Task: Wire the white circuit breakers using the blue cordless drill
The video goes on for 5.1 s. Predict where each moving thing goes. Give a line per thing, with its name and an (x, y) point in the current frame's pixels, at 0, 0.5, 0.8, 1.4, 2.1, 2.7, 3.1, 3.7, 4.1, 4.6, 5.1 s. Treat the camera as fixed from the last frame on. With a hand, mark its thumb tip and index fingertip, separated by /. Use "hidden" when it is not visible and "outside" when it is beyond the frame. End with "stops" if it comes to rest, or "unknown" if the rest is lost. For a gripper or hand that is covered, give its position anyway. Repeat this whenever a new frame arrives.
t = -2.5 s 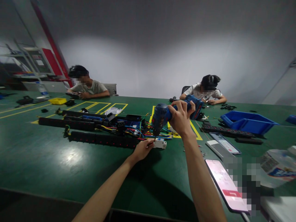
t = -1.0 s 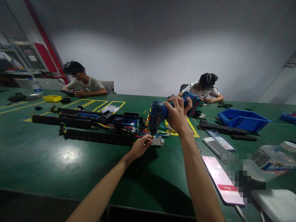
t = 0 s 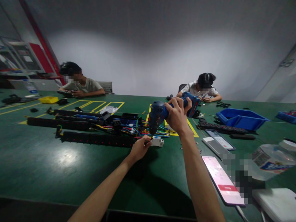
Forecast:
blue cordless drill: (166, 110) (166, 109) (166, 109) (168, 109) (169, 109) (170, 108) (173, 110) (181, 111) (187, 115) (190, 119) (193, 118)
left hand: (150, 143)/(151, 139) (150, 142)/(151, 139) (150, 143)/(151, 139) (150, 143)/(151, 138) (149, 143)/(150, 136) (149, 143)/(150, 135) (149, 143)/(151, 136) (151, 142)/(150, 133) (150, 143)/(151, 135) (150, 142)/(152, 139) (151, 142)/(153, 138)
right hand: (170, 112)/(163, 107) (170, 112)/(163, 107) (169, 111)/(163, 107) (169, 112)/(164, 107) (171, 113)/(165, 107) (173, 112)/(168, 107) (174, 111)/(170, 102) (184, 115)/(188, 103) (185, 118)/(192, 108) (185, 119)/(197, 114) (191, 123)/(198, 119)

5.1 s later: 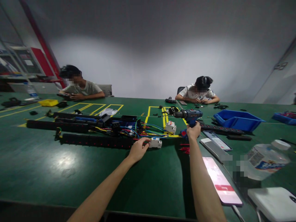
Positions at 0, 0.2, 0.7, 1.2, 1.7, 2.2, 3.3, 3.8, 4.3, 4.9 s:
left hand: (149, 143)/(151, 140) (149, 142)/(151, 140) (148, 141)/(149, 136) (147, 139)/(147, 136) (147, 139)/(148, 137) (147, 139)/(148, 137) (151, 145)/(153, 140) (152, 145)/(154, 141) (152, 145)/(154, 144) (154, 146)/(154, 147)
right hand: (188, 125)/(195, 121) (189, 126)/(196, 122) (194, 127)/(212, 121) (169, 134)/(167, 127) (181, 142)/(178, 140) (184, 144)/(180, 143) (157, 143)/(155, 141) (154, 145)/(155, 143) (155, 147)/(155, 145) (157, 147)/(156, 146)

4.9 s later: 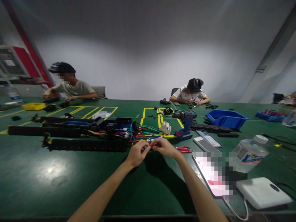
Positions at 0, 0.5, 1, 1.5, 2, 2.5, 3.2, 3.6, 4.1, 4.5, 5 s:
short red wire: (152, 147) (159, 144) (159, 145) (164, 146) stops
left hand: (150, 146)/(150, 148) (145, 145)/(146, 138) (143, 146)/(146, 136) (144, 146)/(146, 136) (144, 146)/(146, 136) (144, 146)/(147, 138) (144, 146)/(147, 139) (144, 146)/(147, 139) (145, 145)/(147, 138) (147, 145)/(149, 137) (159, 145)/(157, 137)
right hand: (153, 148)/(151, 147) (164, 143)/(160, 143) (161, 146)/(158, 145) (167, 137)/(164, 136) (174, 144)/(171, 140) (173, 145)/(171, 143) (175, 145)/(170, 143) (174, 144)/(172, 139) (174, 146)/(171, 143) (174, 147)/(170, 146) (174, 146)/(169, 146)

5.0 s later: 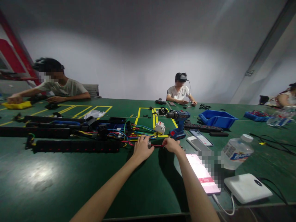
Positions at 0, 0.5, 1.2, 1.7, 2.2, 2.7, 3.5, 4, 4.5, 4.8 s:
blue cordless drill: (180, 121) (180, 121) (180, 121) (181, 120) (180, 120) (181, 113) (173, 106) (166, 110) stops
right hand: (167, 146)/(163, 145) (167, 145)/(162, 144) (167, 141)/(164, 140) (178, 123)/(191, 119) (174, 121)/(181, 120) (178, 114)/(189, 106) (174, 115)/(175, 99) (167, 117)/(166, 103) stops

